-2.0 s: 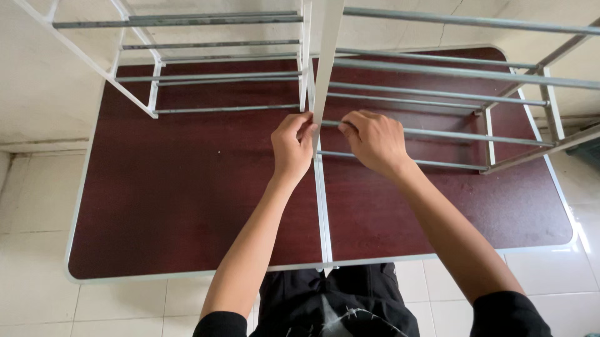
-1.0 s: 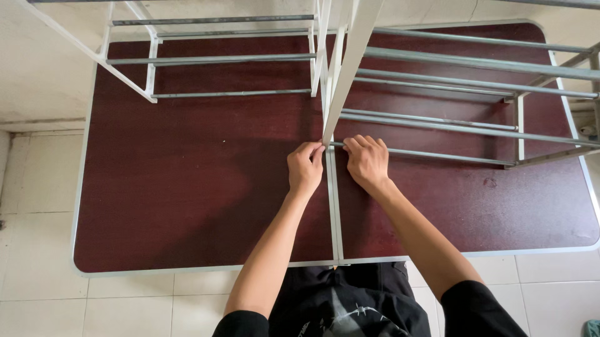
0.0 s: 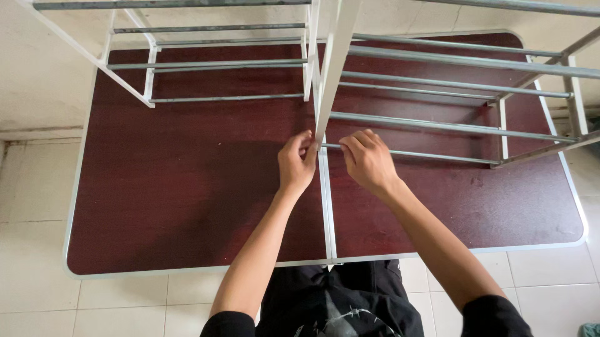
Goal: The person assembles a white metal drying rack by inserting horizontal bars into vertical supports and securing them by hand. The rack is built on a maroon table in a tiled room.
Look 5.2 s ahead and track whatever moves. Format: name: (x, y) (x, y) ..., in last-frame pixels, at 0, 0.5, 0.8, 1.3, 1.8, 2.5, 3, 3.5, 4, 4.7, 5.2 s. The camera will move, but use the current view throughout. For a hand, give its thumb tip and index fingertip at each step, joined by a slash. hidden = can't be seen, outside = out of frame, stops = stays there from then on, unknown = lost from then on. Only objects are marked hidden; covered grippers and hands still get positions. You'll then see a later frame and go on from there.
white-framed rack with grey bars: (445, 73) (446, 74) (444, 73) (447, 71) (464, 66) (496, 33) (510, 17) (527, 33) (555, 15) (560, 0) (552, 24)
left hand: (316, 141)/(313, 132) (325, 115)/(320, 95) (323, 116)/(316, 97) (325, 118)/(321, 97) (346, 75)/(328, 40) (347, 54)/(333, 11) (348, 54)/(332, 13) outside outside outside outside
right hand: (344, 146)/(344, 142) (352, 114)/(349, 111) (350, 113)/(350, 114) (350, 114)/(351, 117) (386, 81)/(380, 68) (390, 36)/(393, 44) (394, 45)/(391, 51) outside outside outside outside

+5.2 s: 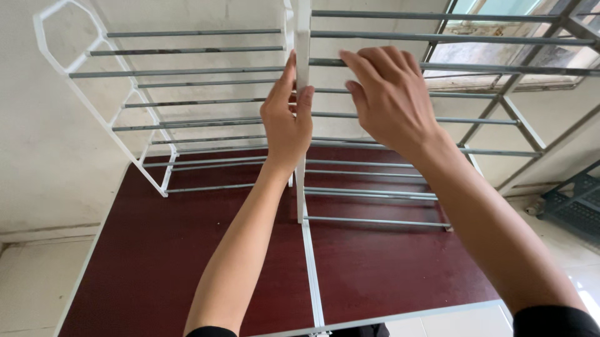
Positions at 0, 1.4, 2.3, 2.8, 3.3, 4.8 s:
white-framed rack with grey bars: (405, 126) (415, 123) (443, 119) (445, 118) (445, 121) (411, 132)
left hand: (311, 87)/(294, 53) (413, 148)/(412, 144) (582, 101)/(589, 86) (574, 89)/(567, 88) (572, 93)/(560, 90) (475, 165)/(464, 162)
right hand: (350, 83)/(347, 56) (508, 165)/(559, 137) outside outside (599, 109)/outside (511, 174)/(517, 162)

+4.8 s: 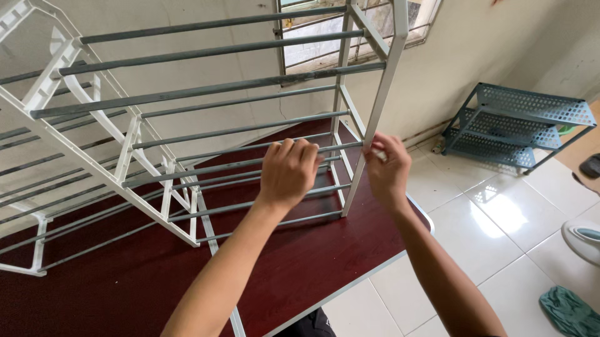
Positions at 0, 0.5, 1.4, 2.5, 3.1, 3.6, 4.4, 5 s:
white-framed rack with grey bars: (248, 136) (245, 132) (239, 142) (241, 141) (236, 144) (228, 156) (229, 164) (226, 161)
left hand: (324, 152)/(313, 152) (314, 191)/(309, 181) (314, 192)/(303, 191) (311, 190)/(301, 195) (306, 192)/(301, 182) (298, 224)/(294, 215) (297, 223)/(288, 226) (298, 223)/(290, 221)
right hand: (366, 147)/(366, 134) (354, 179)/(356, 170) (351, 185)/(352, 180) (349, 186)/(349, 184) (341, 197)/(343, 183) (336, 215)/(336, 206) (335, 214)/(337, 212) (332, 216)/(334, 211)

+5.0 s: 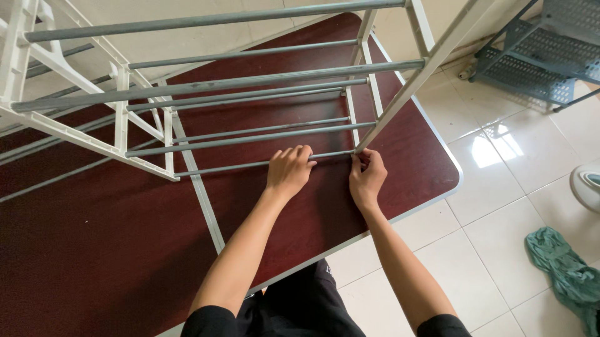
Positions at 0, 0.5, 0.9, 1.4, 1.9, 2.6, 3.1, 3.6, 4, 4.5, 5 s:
white-framed rack with grey bars: (234, 70) (237, 72) (246, 66) (263, 62) (250, 71) (275, 77) (276, 82) (279, 83) (277, 80) (256, 84) (264, 82)
left hand: (316, 159)/(307, 156) (316, 159)/(307, 159) (316, 162)/(313, 155) (261, 170)/(260, 156) (178, 178)/(175, 173) (188, 182)/(180, 168) (187, 188)/(189, 179) (192, 194)/(190, 180) (189, 196)/(187, 180) (169, 178)/(149, 159) (173, 169)/(163, 156)
right hand: (357, 155)/(360, 150) (363, 164)/(363, 152) (359, 165)/(365, 150) (342, 175)/(347, 157) (227, 171)/(221, 156) (208, 174)/(205, 167) (214, 180)/(213, 175) (215, 177)/(215, 177) (214, 178)/(215, 176) (191, 175)/(181, 168) (204, 156)/(201, 154)

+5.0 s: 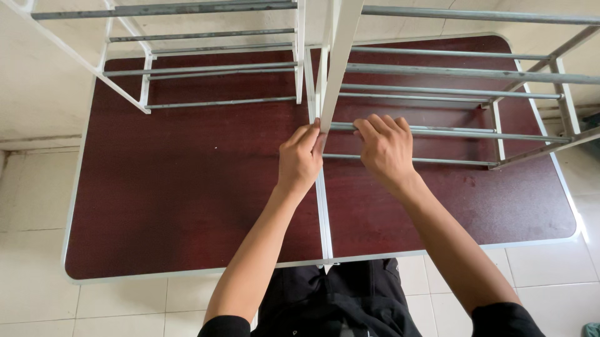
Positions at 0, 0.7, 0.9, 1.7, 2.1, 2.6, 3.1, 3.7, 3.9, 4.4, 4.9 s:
white-framed rack with grey bars: (442, 77) (446, 78) (446, 76) (477, 59) (496, 48) (502, 38) (508, 36) (525, 32) (525, 31) (530, 36) (522, 34)
left hand: (325, 133)/(322, 119) (321, 132)/(320, 117) (323, 132)/(323, 120) (347, 86)/(332, 56) (349, 75)/(336, 69) (350, 76)/(338, 73) (356, 70)/(343, 50) outside outside outside (383, 0)/outside
right hand: (359, 129)/(358, 126) (361, 129)/(358, 127) (359, 128)/(357, 123) (399, 83)/(401, 64) (382, 75)/(387, 67) (388, 76)/(386, 77) (382, 71)/(388, 60) outside outside outside outside

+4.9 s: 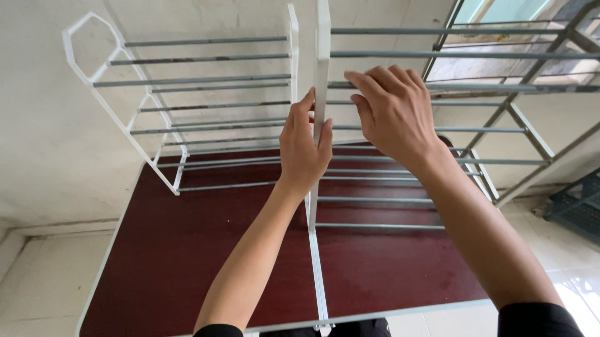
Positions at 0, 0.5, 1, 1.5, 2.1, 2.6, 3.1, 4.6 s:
white-framed rack with grey bars: (417, 133) (415, 142) (433, 143) (429, 140) (427, 138) (439, 143) (435, 153) (442, 187)
left hand: (330, 121)/(315, 90) (387, 176)/(381, 154) (395, 163)/(389, 163) (395, 158)/(397, 149) (398, 141)/(400, 140) (428, 161)/(432, 146) (512, 205)/(509, 183) (398, 203)/(390, 207)
right hand: (358, 95)/(352, 78) (426, 160)/(429, 149) (447, 169)/(448, 166) (483, 173)/(481, 163) (464, 167)/(462, 161) (532, 176)/(535, 173) (567, 185)/(546, 176) (517, 200)/(500, 202)

